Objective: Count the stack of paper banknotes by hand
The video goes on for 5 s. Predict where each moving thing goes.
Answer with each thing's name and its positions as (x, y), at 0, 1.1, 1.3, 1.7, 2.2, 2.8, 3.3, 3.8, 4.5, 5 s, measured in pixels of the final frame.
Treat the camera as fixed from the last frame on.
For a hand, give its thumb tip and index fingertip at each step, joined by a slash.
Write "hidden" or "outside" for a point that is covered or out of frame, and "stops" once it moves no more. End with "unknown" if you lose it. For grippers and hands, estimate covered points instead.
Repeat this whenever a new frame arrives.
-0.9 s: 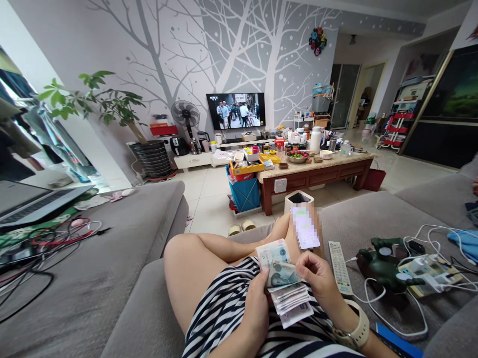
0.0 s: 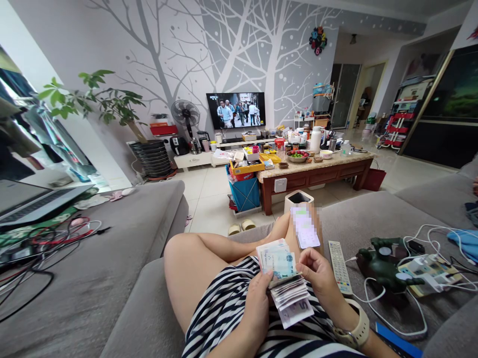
right hand: (295, 265)/(302, 268) (296, 264)/(298, 276) (296, 265)/(298, 276) (297, 264)/(298, 277) (295, 260)/(300, 272) (297, 266)/(300, 278) (301, 263)/(299, 280) (297, 258)/(300, 269) (296, 267)/(300, 278) (299, 265)/(299, 280)

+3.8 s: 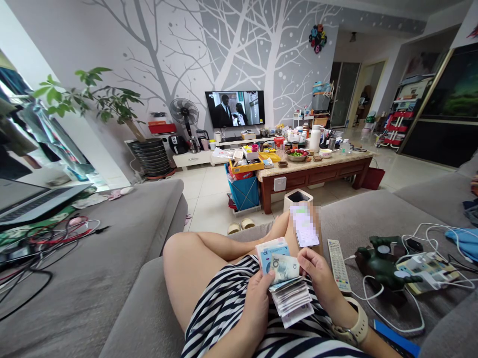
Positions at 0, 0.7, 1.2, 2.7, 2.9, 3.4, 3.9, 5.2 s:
left hand: (277, 269)/(281, 265) (268, 266)/(279, 270) (267, 266)/(277, 268) (270, 267)/(281, 271) (271, 267)/(280, 271) (270, 268)/(280, 272) (276, 270)/(281, 268) (269, 267)/(278, 270)
right hand: (296, 256)/(299, 267) (295, 265)/(299, 276) (298, 264)/(298, 279) (297, 262)/(299, 275) (297, 262)/(299, 275) (291, 269)/(299, 275) (294, 260)/(301, 270) (298, 264)/(300, 279)

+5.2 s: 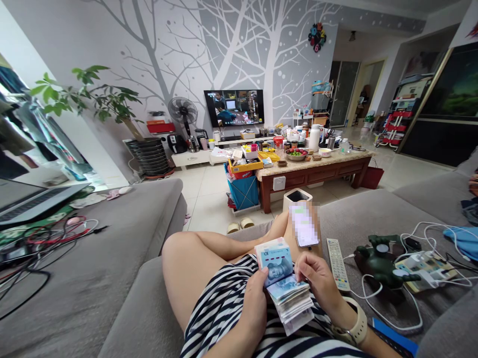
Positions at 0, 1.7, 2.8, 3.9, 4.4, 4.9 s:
right hand: (297, 263)/(299, 278) (294, 263)/(299, 272) (295, 262)/(299, 272) (295, 258)/(299, 263) (295, 259)/(300, 269) (297, 261)/(300, 273)

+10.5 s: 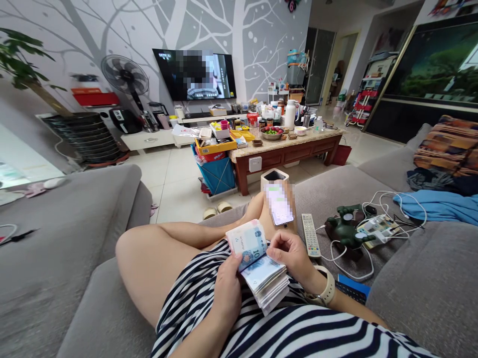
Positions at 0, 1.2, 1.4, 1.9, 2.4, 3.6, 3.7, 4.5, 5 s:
left hand: (242, 251)/(251, 247) (242, 254)/(252, 254) (240, 254)/(253, 253) (247, 255)/(249, 267) (245, 255)/(253, 257) (242, 251)/(254, 249) (244, 253)/(254, 248) (241, 254)/(253, 257) (240, 255)/(250, 253)
right hand: (265, 252)/(273, 253) (266, 248)/(270, 254) (270, 243)/(269, 255) (268, 240)/(273, 249) (268, 241)/(275, 251) (274, 240)/(268, 252) (273, 240)/(269, 252) (267, 243)/(274, 253) (268, 246)/(271, 253)

